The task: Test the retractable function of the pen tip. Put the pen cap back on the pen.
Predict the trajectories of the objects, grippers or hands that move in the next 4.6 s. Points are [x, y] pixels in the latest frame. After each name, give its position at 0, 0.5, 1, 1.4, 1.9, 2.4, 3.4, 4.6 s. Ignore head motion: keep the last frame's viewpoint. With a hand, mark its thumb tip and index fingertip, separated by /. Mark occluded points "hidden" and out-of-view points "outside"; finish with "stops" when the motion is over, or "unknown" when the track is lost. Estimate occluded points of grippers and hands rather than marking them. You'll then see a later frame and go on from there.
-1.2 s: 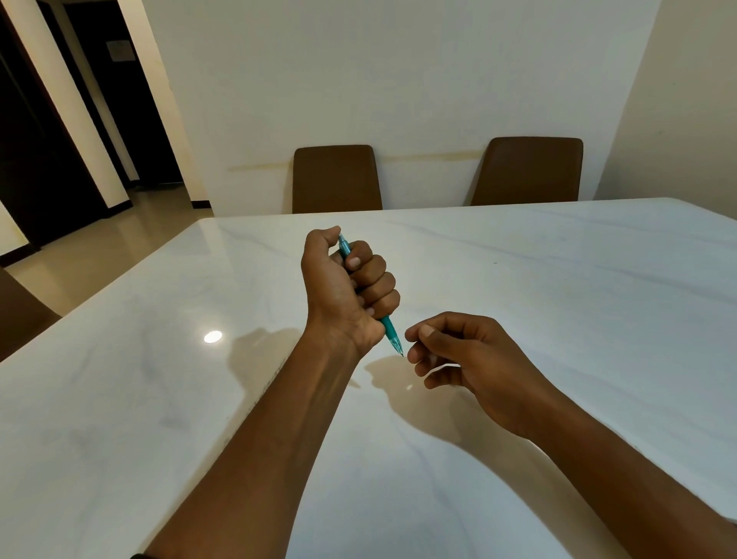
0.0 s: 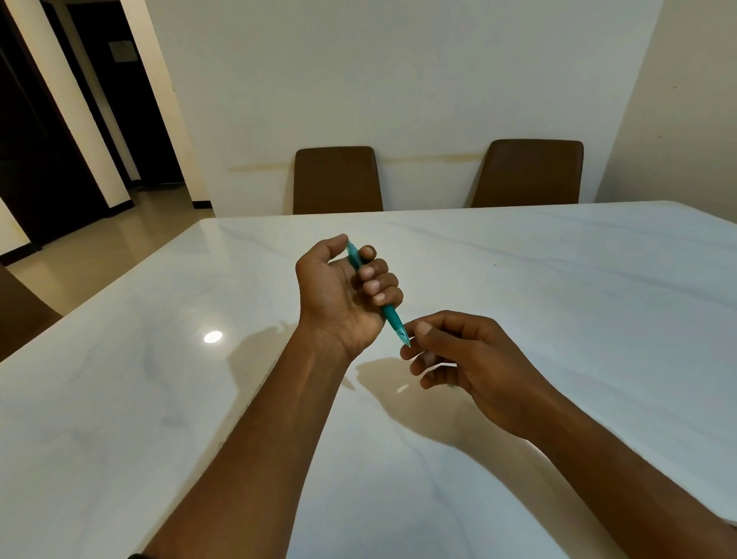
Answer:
teal retractable pen: [378, 293] [400, 350] [401, 376] [400, 382] [403, 400] stops
translucent teal pen cap: hidden hidden hidden hidden [482, 380] [462, 354] [448, 339] [451, 387]
left hand: [352, 242]/[374, 258] [401, 307]/[390, 302] [401, 341]/[378, 324] [412, 351]/[381, 326] [465, 365]/[463, 347] [438, 327]/[435, 320] [432, 328]/[434, 322] [437, 350]/[441, 346]
right hand: [419, 326]/[403, 336] [391, 371]/[401, 359] [395, 386]/[401, 382] [410, 368]/[414, 363] [464, 373]/[468, 355] [458, 360]/[454, 347] [453, 343]/[452, 338] [454, 371]/[450, 365]

